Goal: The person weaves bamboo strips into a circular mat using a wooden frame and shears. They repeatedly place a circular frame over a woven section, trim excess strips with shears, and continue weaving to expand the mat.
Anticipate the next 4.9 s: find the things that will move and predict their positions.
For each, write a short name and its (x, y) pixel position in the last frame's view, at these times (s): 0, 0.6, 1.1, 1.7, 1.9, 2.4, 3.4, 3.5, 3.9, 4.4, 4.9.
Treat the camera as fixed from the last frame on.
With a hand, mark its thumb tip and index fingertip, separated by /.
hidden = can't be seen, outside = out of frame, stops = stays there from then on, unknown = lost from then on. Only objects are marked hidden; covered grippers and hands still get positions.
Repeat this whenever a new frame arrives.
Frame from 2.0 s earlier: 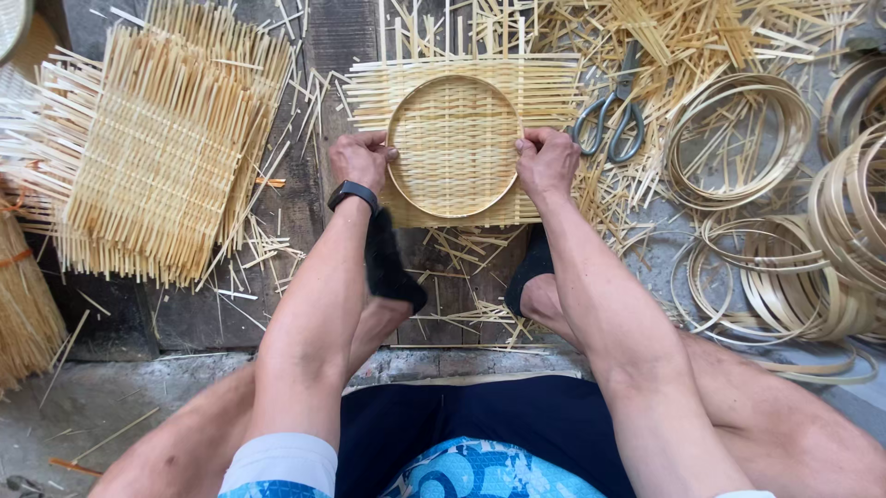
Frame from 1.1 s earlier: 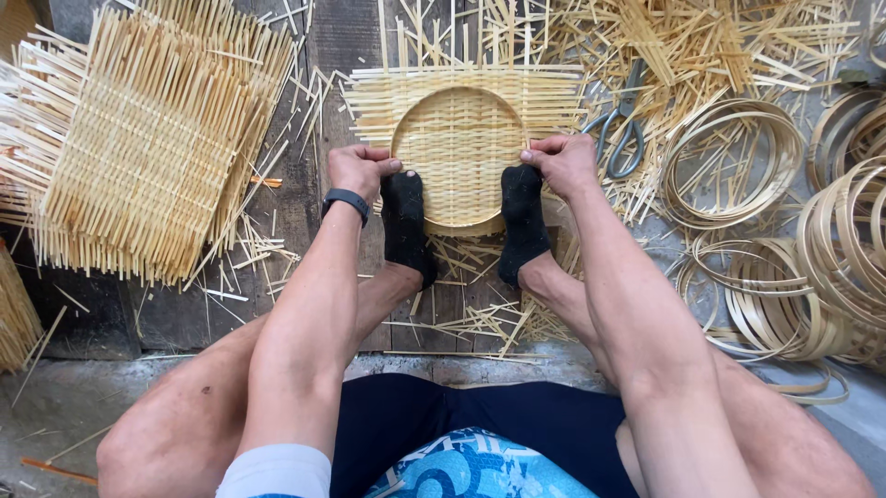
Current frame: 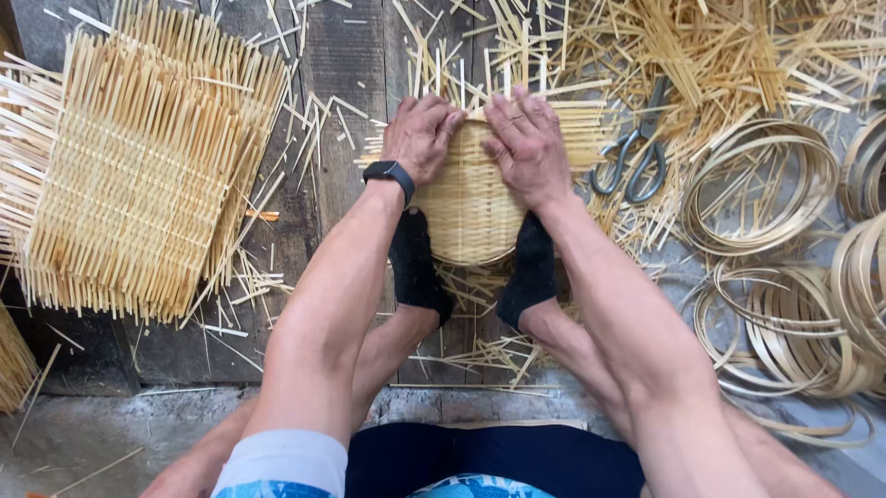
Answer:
thin bamboo hoop: (471, 191) (471, 190) (460, 195) (442, 225) (442, 225) (461, 208) (461, 210) (465, 212) (470, 212) (471, 225) (474, 232)
woven bamboo mat: (471, 187) (472, 189) (462, 198) (442, 225) (442, 225) (461, 208) (461, 210) (465, 212) (470, 212) (471, 225) (474, 232)
round wooden mold: hidden hidden hidden (439, 223) (439, 223) (464, 211) (464, 210) (468, 210) (473, 211) (474, 226) (478, 235)
metal shears: (641, 141) (641, 141) (641, 141) (641, 141) (623, 169) (615, 267) (551, 215) (549, 211) (551, 201) (555, 201) (563, 198)
left hand: (462, 110)/(457, 113) (451, 100)/(438, 122) (477, 157)/(458, 133) (393, 284)/(401, 276) (448, 246)/(418, 186) (482, 244)/(467, 174) (501, 233)/(452, 177) (513, 231)/(456, 178) (505, 234)/(466, 177) (499, 257)/(486, 192) (495, 260)/(502, 197)
right hand: (477, 144)/(481, 116) (525, 119)/(505, 125) (785, 205)/(779, 198) (591, 209)/(623, 201) (594, 209)/(616, 197) (587, 275)/(597, 287) (547, 237)/(582, 217) (552, 234)/(582, 216) (562, 215)/(590, 204) (573, 206)/(584, 198) (568, 200)/(583, 197)

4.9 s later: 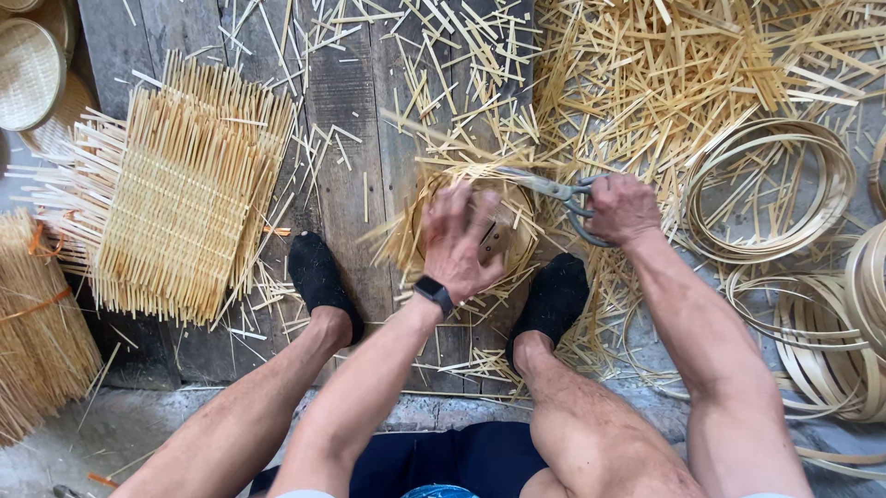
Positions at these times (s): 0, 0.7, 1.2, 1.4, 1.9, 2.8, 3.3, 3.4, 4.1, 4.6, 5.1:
round wooden mold: (476, 232) (473, 226) (471, 224) (472, 227) (469, 232) (468, 232) (462, 228) (463, 228) (460, 230) (458, 235) (463, 240)
metal shears: (565, 194) (544, 187) (549, 186) (542, 188) (539, 182) (528, 184) (538, 170) (543, 172) (549, 198) (535, 192) (643, 111)
left hand: (494, 256)/(488, 193) (494, 260)/(482, 184) (481, 258)/(447, 182) (471, 266)/(465, 183) (446, 264)/(491, 204) (474, 268)/(466, 186) (489, 259)/(461, 188) (489, 258)/(458, 186) (486, 261)/(464, 188) (474, 278)/(484, 211) (466, 208)/(427, 158)
right hand: (577, 198)/(594, 193) (568, 200)/(593, 184) (577, 179)/(587, 176) (577, 176)/(585, 175) (592, 181)/(592, 172) (584, 182)/(592, 183) (576, 191)/(593, 182) (584, 192)/(599, 188) (577, 219)/(593, 191) (569, 197)/(580, 188) (613, 150)/(662, 146)

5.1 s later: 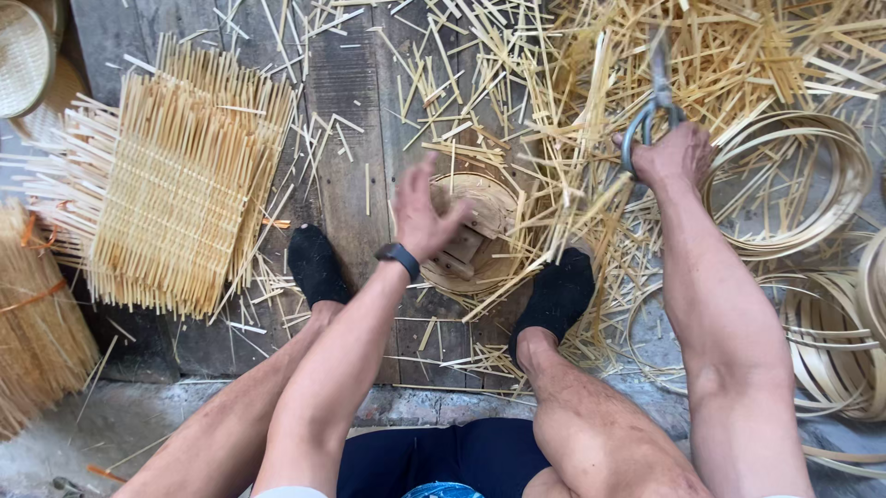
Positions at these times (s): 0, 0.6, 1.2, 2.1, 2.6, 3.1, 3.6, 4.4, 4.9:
thin bamboo hoop: (467, 232) (482, 233) (479, 236) (476, 231) (471, 214) (467, 208) (417, 213) hidden hidden
woven bamboo mat: (467, 232) (482, 233) (479, 236) (476, 231) (471, 214) (463, 206) (417, 213) hidden hidden
round wooden mold: (467, 235) (482, 235) (479, 239) (474, 230) (470, 214) (493, 220) (510, 239) (489, 230) (450, 188)
metal shears: (656, 104) (670, 127) stops
left hand: (470, 202)/(430, 149) (484, 188)/(470, 171) (432, 216)/(425, 207) (438, 254)/(447, 256) (451, 257)/(456, 253) (445, 252)/(436, 219) (356, 203)/(370, 201) (461, 208)/(474, 216) (247, 206)/(221, 188)
right hand: (623, 143)/(673, 140) (531, 210)/(536, 205) (543, 221)/(570, 202) (527, 235)/(525, 238) (523, 235)/(521, 241) (484, 250)/(530, 187) (554, 251)/(545, 204) (539, 228)/(513, 202) (499, 216)/(494, 207)

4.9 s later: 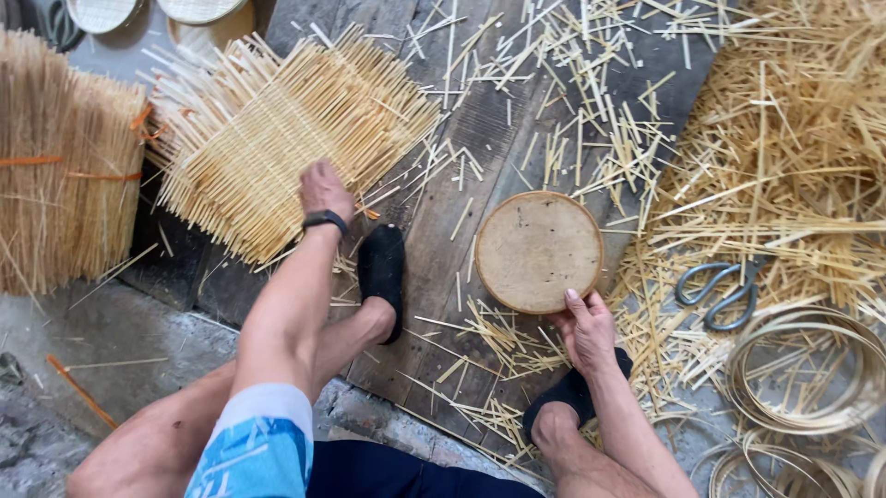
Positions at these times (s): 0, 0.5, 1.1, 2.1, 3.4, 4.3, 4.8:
woven bamboo mat: (288, 159) (285, 149) (351, 159) (558, 256) (564, 241) (564, 252) (564, 252)
thin bamboo hoop: hidden hidden hidden hidden (814, 363) (624, 288) (594, 280)
left hand: (340, 190)/(326, 166) (325, 201)/(311, 182) (371, 185)/(379, 182) (498, 312)/(542, 265) (512, 309)/(553, 262) (558, 203)/(574, 231) (516, 194)/(517, 221)
right hand: (573, 295)/(568, 286) (581, 308)/(564, 311) (584, 310)/(570, 310) (609, 294)/(610, 278) (841, 406)/outside (783, 316)/(817, 288) (716, 275)/(696, 271)

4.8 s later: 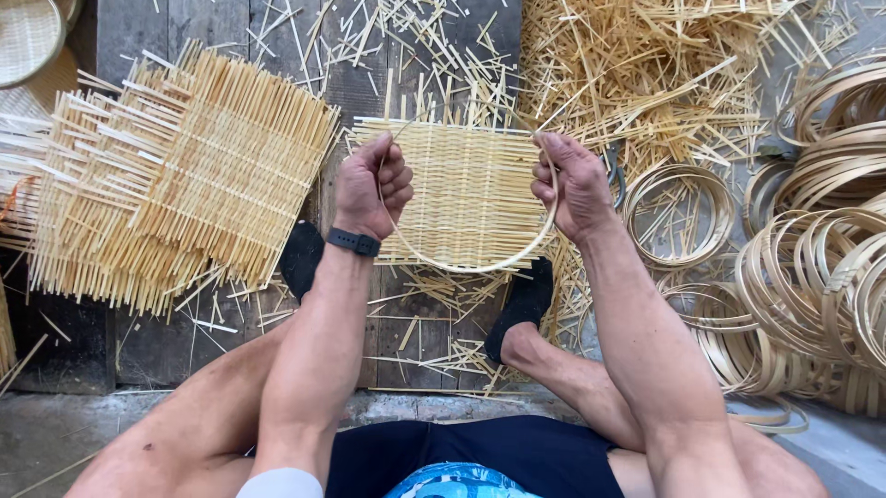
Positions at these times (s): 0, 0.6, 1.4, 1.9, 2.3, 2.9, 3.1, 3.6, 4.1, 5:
woven bamboo mat: (457, 194) (457, 194) (457, 194) (457, 194) (457, 194) (457, 194) (457, 194) (436, 160) (435, 162) (426, 181)
thin bamboo hoop: (468, 183) (436, 160) (439, 187) (434, 181) (436, 184) (440, 182) (439, 190) (441, 171) (437, 177) (413, 188)
left hand: (375, 131)/(384, 154) (347, 146)/(360, 166) (378, 182)/(374, 175) (375, 186)/(366, 180) (376, 184)/(372, 179) (381, 184)/(376, 179) (381, 189)/(376, 185) (428, 123)/(425, 111) (425, 121)/(423, 125) (390, 115)/(387, 123)
right hand: (552, 140)/(539, 145) (526, 180)/(508, 212) (495, 183)/(497, 174) (488, 171)/(492, 164) (492, 175)/(496, 169) (496, 179)/(500, 172) (494, 180)/(500, 173) (405, 241)/(405, 186) (431, 142)/(434, 123) (434, 117)/(441, 151)

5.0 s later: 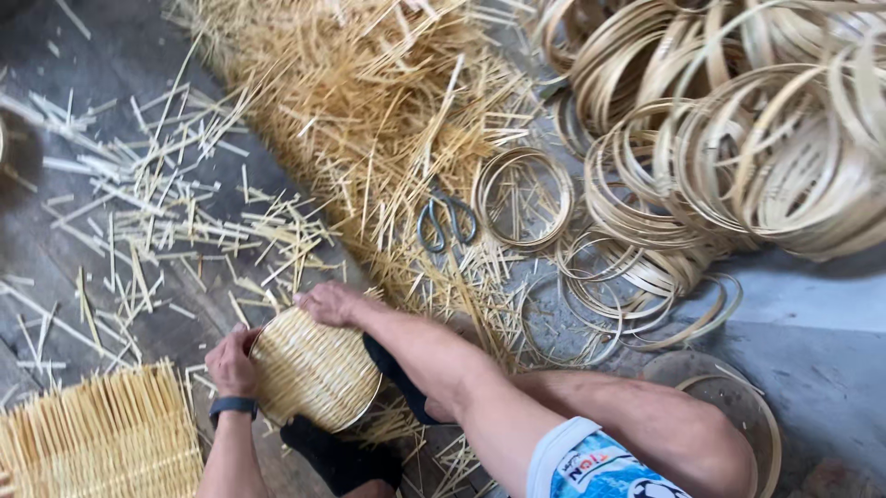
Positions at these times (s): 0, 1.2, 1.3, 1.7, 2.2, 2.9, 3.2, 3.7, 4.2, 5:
round wooden mold: hidden (316, 393) (315, 393) (312, 397) (322, 391) (327, 381) (330, 383) (336, 386) (330, 386) (326, 398)
metal shears: (442, 210) (442, 210) (439, 251) (440, 254) (455, 279) (391, 343) (377, 335) (404, 321) (393, 322) (387, 324)
woven bamboo mat: (316, 368) (309, 397) (308, 395) (298, 398) (312, 393) (317, 387) (319, 389) (327, 392) (321, 392) (316, 404)
thin bamboo hoop: (316, 368) (312, 396) (312, 393) (304, 391) (319, 388) (325, 381) (327, 384) (334, 388) (328, 388) (324, 399)
left hand: (249, 326)/(255, 328) (359, 395)/(278, 389) (357, 391)/(281, 383) (355, 404)/(308, 364) (362, 373)/(267, 393) (367, 380)/(284, 377) (370, 390)/(293, 368) (359, 418)/(316, 357) (375, 405)/(305, 363) (361, 389)/(268, 389)
right hand: (293, 296)/(320, 317) (434, 280)/(454, 249) (436, 282)/(463, 256) (449, 283)/(461, 264) (469, 312)/(471, 302) (418, 343)/(434, 323) (411, 329)/(425, 306) (415, 312)/(424, 300) stops

